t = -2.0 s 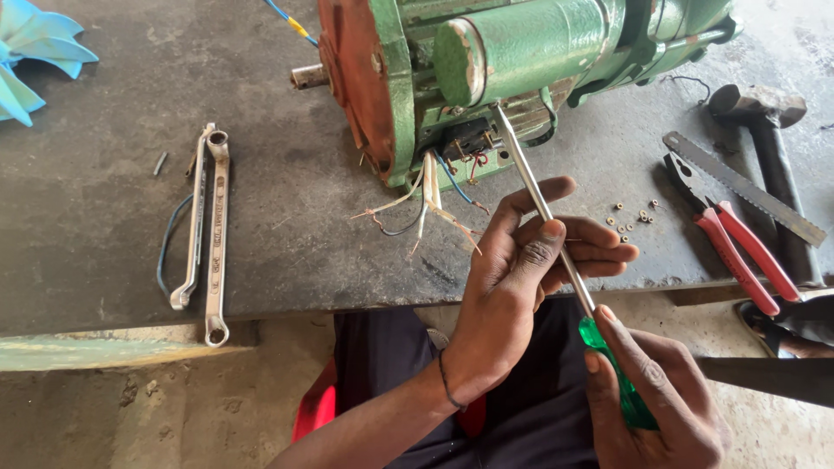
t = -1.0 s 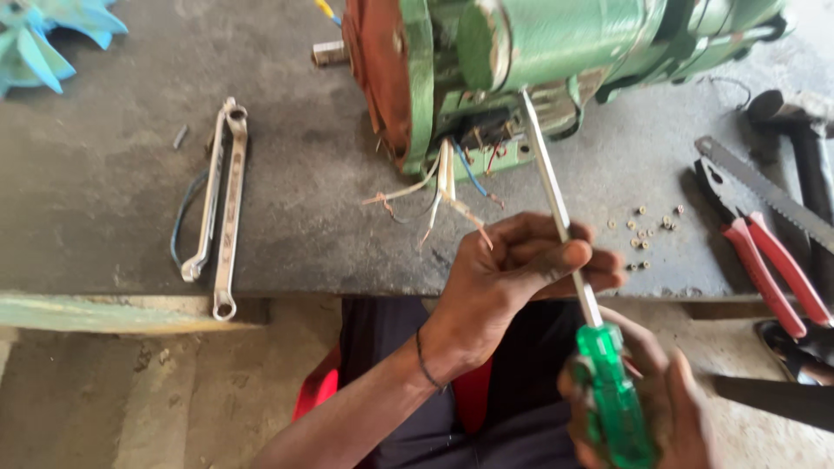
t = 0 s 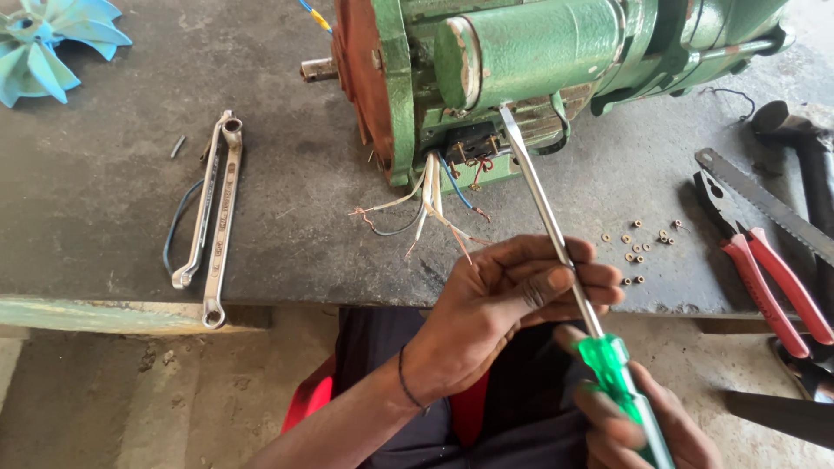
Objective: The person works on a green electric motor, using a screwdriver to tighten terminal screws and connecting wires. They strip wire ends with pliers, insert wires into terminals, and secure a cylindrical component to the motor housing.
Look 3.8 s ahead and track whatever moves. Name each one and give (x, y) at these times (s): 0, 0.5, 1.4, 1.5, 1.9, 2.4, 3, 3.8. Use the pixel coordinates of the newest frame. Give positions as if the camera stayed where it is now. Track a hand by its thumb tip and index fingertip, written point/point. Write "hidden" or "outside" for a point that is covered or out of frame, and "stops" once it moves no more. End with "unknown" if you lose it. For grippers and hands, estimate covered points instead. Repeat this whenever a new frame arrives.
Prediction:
left hand: (553, 273)/(583, 250) (549, 268)/(577, 252) (566, 271)/(588, 252) (565, 269)/(589, 248) (562, 262)/(587, 238) (562, 264)/(589, 240) (558, 266)/(584, 244) (570, 259)/(600, 238)
right hand: (656, 401)/(566, 348) (606, 386)/(568, 329) (624, 389)/(614, 333) (628, 383)/(615, 330) (636, 370)/(607, 324) (638, 376)/(608, 330) (640, 378)/(606, 331) (637, 404)/(635, 336)

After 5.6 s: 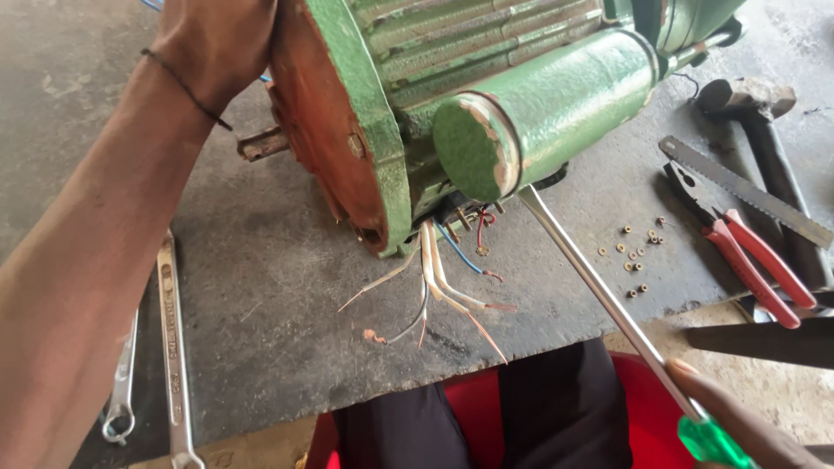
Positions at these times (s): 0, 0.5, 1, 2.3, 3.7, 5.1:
green-handled screwdriver: (632, 332) (624, 343) (645, 352) (703, 155) (685, 135) (712, 146)
bunch of white motor lead wires: (431, 280) (431, 280) (431, 280) (431, 280) (431, 280) (391, 244)
right hand: (662, 406)/(686, 327) (675, 404)/(729, 331) (712, 438)/(671, 349) (693, 203)/(696, 179) (691, 189)/(687, 186) (474, 212)/(483, 200)

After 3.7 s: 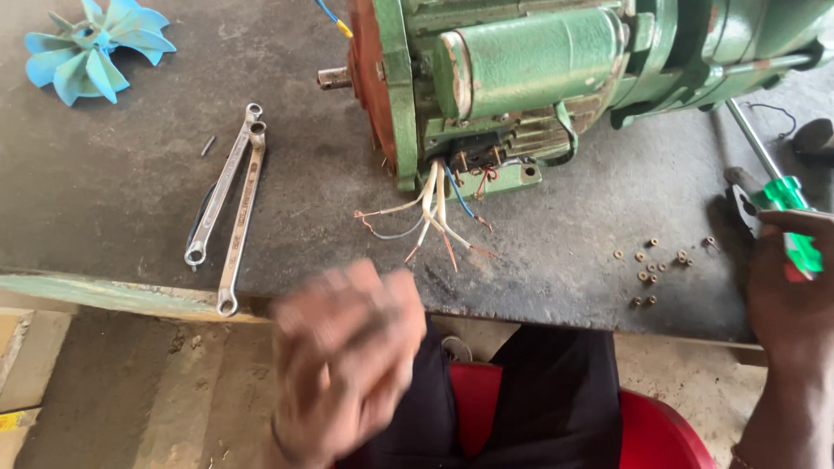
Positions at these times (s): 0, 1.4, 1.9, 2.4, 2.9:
bunch of white motor lead wires: (431, 212) (423, 199) (425, 200) (425, 202) (414, 194)
thin red wire with ring ends: (486, 179) (489, 182) (483, 190) (461, 182) hidden
left hand: (433, 333)/(430, 304) (406, 262)/(437, 230) (467, 231)/(435, 229) (436, 211)/(410, 209) (418, 221)/(396, 216)
right hand: (771, 238)/(766, 233) (500, 187)/(507, 175) (540, 203)/(538, 190) (461, 193)/(468, 177) (455, 196)/(475, 163)

